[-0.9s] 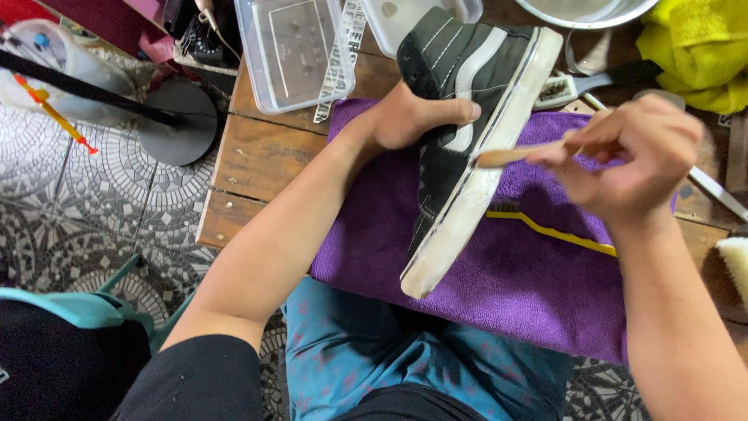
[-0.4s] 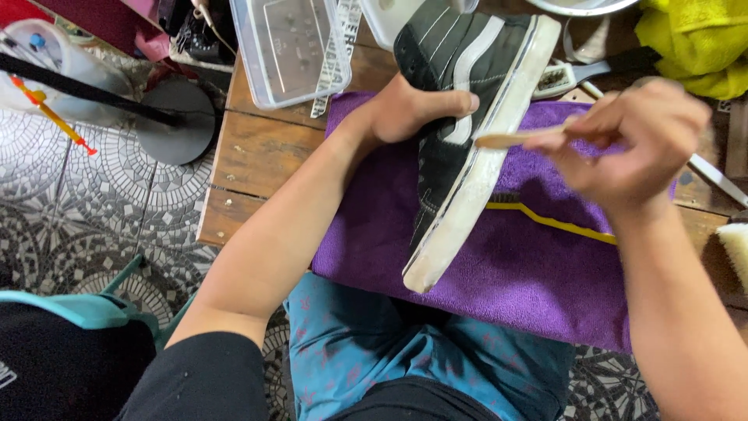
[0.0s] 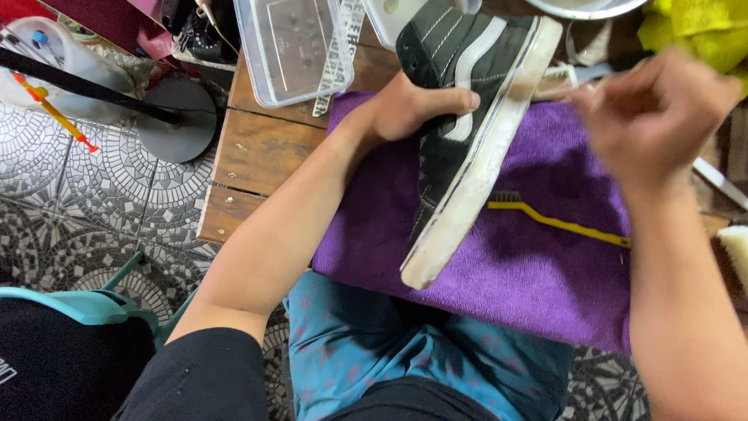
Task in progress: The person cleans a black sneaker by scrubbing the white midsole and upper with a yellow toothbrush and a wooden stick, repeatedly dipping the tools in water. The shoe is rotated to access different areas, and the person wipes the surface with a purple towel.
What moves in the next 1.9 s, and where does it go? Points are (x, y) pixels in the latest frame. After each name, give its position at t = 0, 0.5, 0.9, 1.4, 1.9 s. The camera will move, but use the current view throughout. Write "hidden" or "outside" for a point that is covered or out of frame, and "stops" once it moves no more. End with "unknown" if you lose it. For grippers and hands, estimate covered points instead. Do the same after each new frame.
wooden toothbrush: (579, 91) (567, 115) (577, 91) (580, 83) (583, 85)

